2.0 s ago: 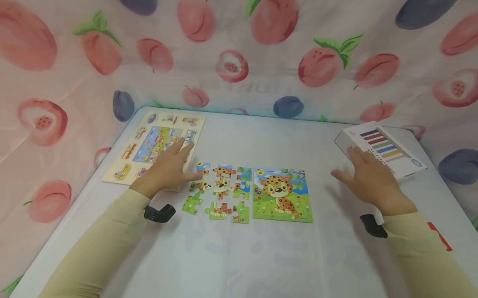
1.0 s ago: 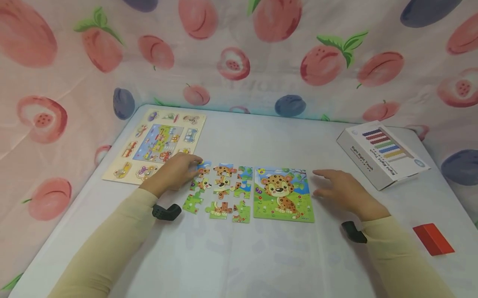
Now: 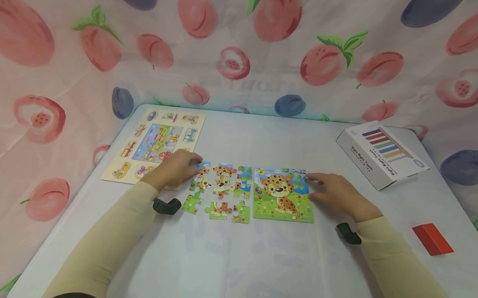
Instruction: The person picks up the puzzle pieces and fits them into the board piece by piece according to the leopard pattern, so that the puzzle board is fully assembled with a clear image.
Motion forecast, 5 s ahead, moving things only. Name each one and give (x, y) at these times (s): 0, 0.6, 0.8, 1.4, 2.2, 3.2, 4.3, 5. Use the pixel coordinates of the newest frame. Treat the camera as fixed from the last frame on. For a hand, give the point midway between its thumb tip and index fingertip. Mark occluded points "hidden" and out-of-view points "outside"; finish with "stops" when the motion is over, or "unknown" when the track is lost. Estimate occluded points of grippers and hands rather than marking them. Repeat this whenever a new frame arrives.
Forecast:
blue sky corner puzzle piece with yellow bee: (203, 166) (203, 165) (203, 163) (213, 161) (232, 167) (256, 173) (263, 174) (265, 174)
left hand: (202, 167) (203, 165) (203, 162) (213, 161) (233, 169) (255, 175) (264, 175) (266, 176)

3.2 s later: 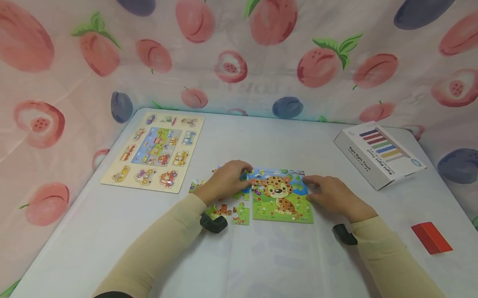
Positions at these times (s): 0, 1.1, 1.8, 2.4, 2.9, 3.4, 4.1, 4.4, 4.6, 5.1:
left hand: (254, 177) (263, 177) (265, 177) (265, 177) (265, 175) (265, 176) (265, 177) (265, 177) (265, 177) (249, 174)

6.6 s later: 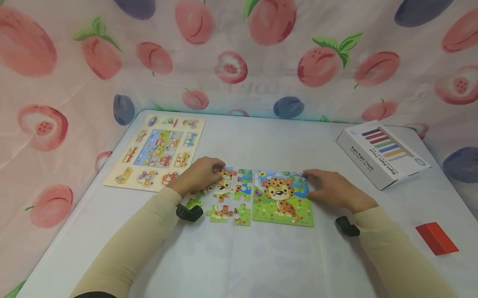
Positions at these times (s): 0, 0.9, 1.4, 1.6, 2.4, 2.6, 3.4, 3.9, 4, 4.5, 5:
leopard forehead puzzle piece: (226, 173) (227, 173) (232, 170) (239, 170) (263, 177) (267, 178) (278, 179) (282, 179) stops
left hand: (226, 171) (226, 171) (231, 168) (238, 169) (261, 175) (266, 176) (277, 177) (281, 179) stops

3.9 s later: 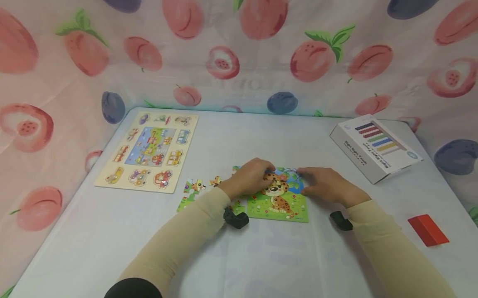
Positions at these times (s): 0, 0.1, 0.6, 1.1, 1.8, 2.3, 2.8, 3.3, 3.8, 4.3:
left hand: (275, 175) (275, 176) (275, 176) (277, 176) (276, 176) (275, 176) (275, 175) (275, 176) (270, 174) (252, 171)

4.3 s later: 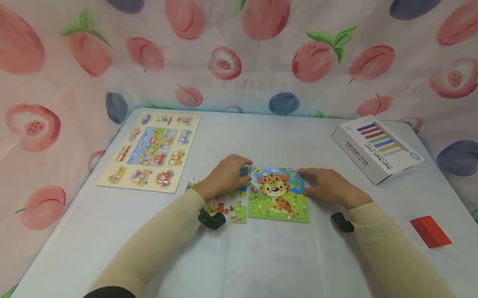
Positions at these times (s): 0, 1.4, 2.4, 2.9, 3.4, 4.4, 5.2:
blue corner puzzle piece with green trees: (243, 172) (243, 172) (241, 172) (241, 170) (246, 169) (272, 176) (287, 177)
left hand: (253, 171) (240, 172) (239, 172) (239, 170) (244, 168) (269, 174) (283, 176)

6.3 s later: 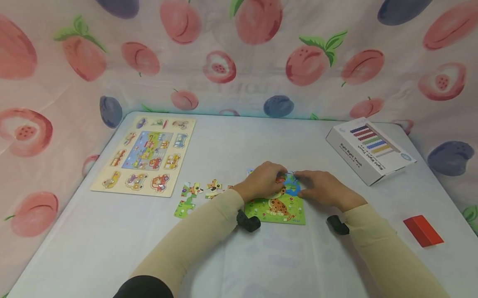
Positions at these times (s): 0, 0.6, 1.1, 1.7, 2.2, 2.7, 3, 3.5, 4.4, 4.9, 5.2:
left hand: (286, 178) (285, 177) (286, 178) (285, 178) (285, 179) (284, 181) (283, 180) (272, 176) (235, 179) (219, 182) (210, 187)

